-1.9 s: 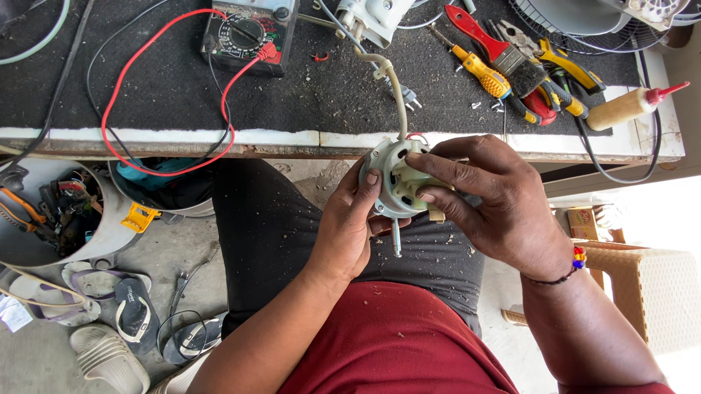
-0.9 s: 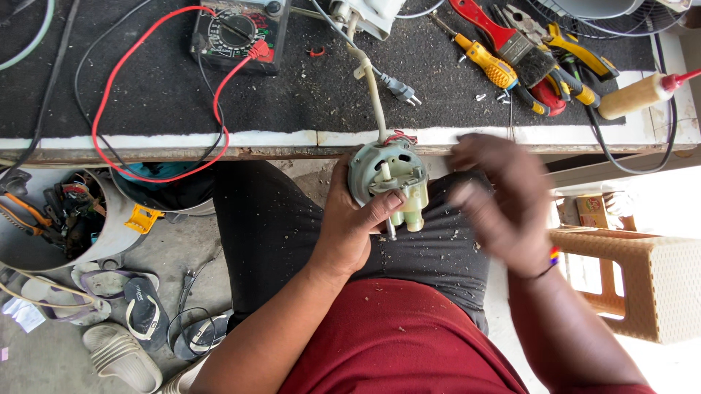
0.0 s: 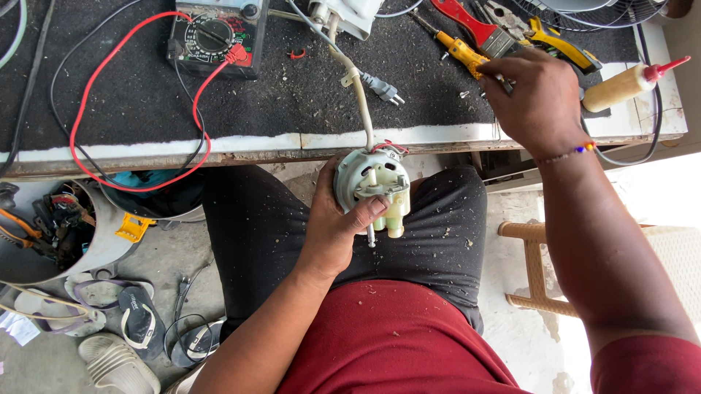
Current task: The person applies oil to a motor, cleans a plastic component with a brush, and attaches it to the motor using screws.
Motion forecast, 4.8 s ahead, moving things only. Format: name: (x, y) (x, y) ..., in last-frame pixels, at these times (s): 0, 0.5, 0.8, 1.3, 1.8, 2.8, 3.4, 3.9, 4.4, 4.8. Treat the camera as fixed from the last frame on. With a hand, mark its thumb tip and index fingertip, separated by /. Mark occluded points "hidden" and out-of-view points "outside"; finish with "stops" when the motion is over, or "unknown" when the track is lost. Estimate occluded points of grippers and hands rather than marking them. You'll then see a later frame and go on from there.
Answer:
yellow screwdriver with blue cap: (466, 54) (466, 54) (466, 54) (457, 46) (459, 45) (412, 65) stops
small silver screw: hidden hidden hidden hidden hidden hidden hidden (394, 148) (377, 162) (375, 165)
left hand: (383, 202)/(359, 156) (369, 201)/(347, 146) (369, 195)/(344, 139) stops
right hand: (483, 77)/(482, 65) (469, 43)/(460, 37) (484, 57)/(478, 44) (450, 54)/(450, 40) (455, 61)/(459, 44) (479, 17)/(478, 20) (405, 100)/(396, 87) (405, 154)/(393, 144) (383, 167)/(375, 160) (383, 167)/(377, 163)

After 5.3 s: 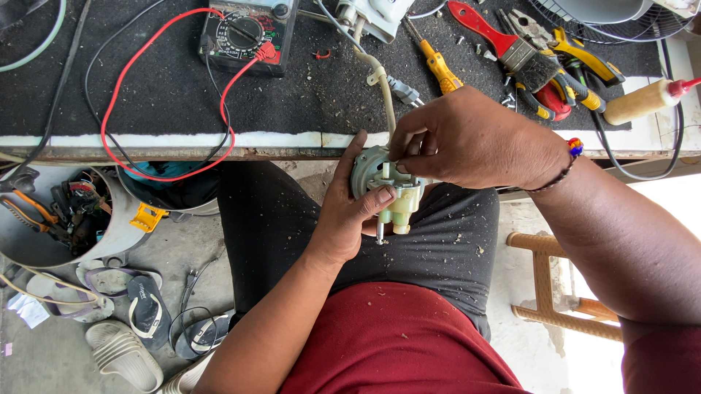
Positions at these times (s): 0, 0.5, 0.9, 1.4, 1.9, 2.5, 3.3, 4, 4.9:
yellow screwdriver with blue cap: (440, 69) (440, 69) (442, 72) (551, 57) (563, 176) (506, 172) (466, 204) (429, 175) (424, 181)
right hand: (401, 165)/(400, 165) (435, 127)/(427, 114) (441, 92)/(456, 76) (556, 77)/(578, 52) (584, 180)/(632, 161) (522, 175)/(576, 159) (484, 229)/(510, 206) (455, 200)/(457, 147) (446, 210)/(444, 154)

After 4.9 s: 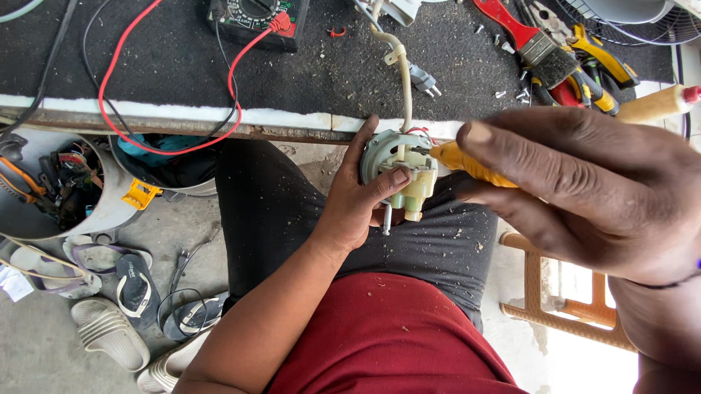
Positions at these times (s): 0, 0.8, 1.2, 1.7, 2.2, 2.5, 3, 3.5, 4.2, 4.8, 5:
yellow screwdriver with blue cap: (469, 162) (486, 144) (477, 156) (477, 156) (489, 145) (494, 147) (488, 142) (480, 153) (488, 146) (491, 139) (491, 152)
right hand: (472, 198)/(479, 138) (476, 194)/(524, 65) (470, 191)/(495, 122) (491, 206)/(505, 136) (499, 175)/(530, 86) (506, 188)/(552, 72) (497, 176)/(528, 73) (482, 195)/(513, 94) (488, 176)/(517, 112) (505, 183)/(544, 69) (489, 192)/(521, 118)

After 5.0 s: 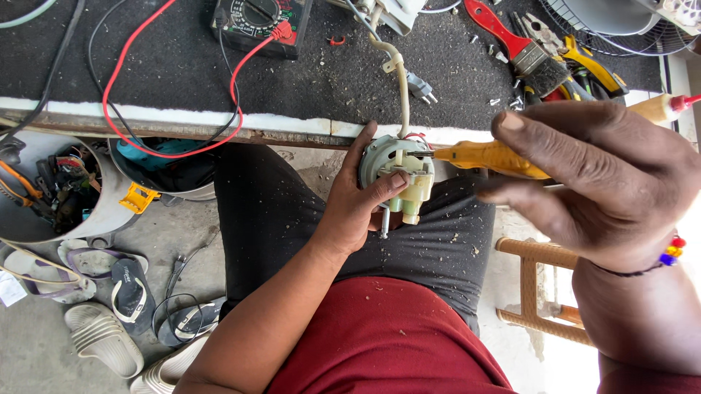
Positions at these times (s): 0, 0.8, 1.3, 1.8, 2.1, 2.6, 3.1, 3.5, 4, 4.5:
yellow screwdriver with blue cap: (484, 155) (467, 167) (456, 167) (642, 85) outside (482, 24) (523, 40) (508, 193) (479, 212) (477, 211)
small silver screw: hidden hidden hidden hidden hidden hidden hidden (452, 183) (438, 193) (435, 193)
right hand: (483, 194)/(512, 123) (460, 195)/(479, 144) (466, 203)/(468, 163) outside/(675, 25) outside/(518, 18) (472, 34)/(502, 48) (492, 45)/(481, 41) (467, 181)/(466, 166) (447, 201)/(446, 188) (438, 199)/(440, 189)

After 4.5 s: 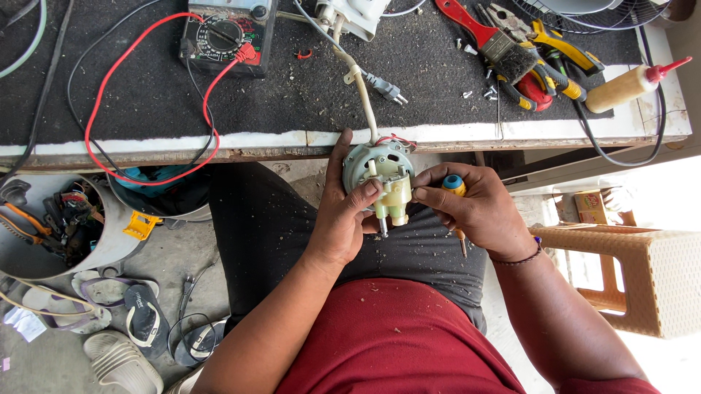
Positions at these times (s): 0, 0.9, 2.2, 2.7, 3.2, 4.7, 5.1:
yellow screwdriver with blue cap: (456, 204) (445, 204) (520, 173) (517, 170) (513, 173) (484, 187) (483, 181)
right hand: (416, 196)/(418, 186) (410, 185)/(410, 177) (624, 133)/(543, 153) (621, 132)/(539, 150) (621, 148)/(533, 149) (481, 211)/(522, 155) (501, 207)/(539, 135)

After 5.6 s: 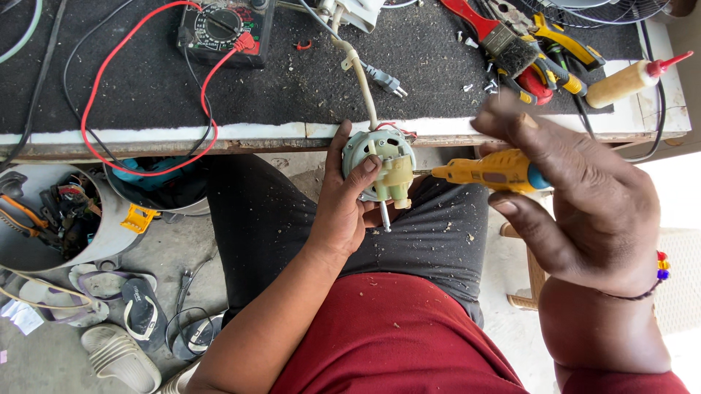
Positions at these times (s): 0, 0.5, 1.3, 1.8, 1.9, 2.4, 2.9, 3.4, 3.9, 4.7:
yellow screwdriver with blue cap: (485, 171) (479, 163) (477, 169) (476, 173) (481, 162) (482, 170) (479, 169) (475, 164) (485, 161) (477, 154)
right hand: (498, 202)/(526, 123) (494, 187)/(531, 103) (488, 190)/(503, 138) (489, 202)/(506, 140) (490, 187)/(515, 114) (474, 202)/(506, 135) (471, 200)/(507, 140) (469, 187)/(504, 123) (475, 180)/(512, 120) (460, 183)/(501, 126)

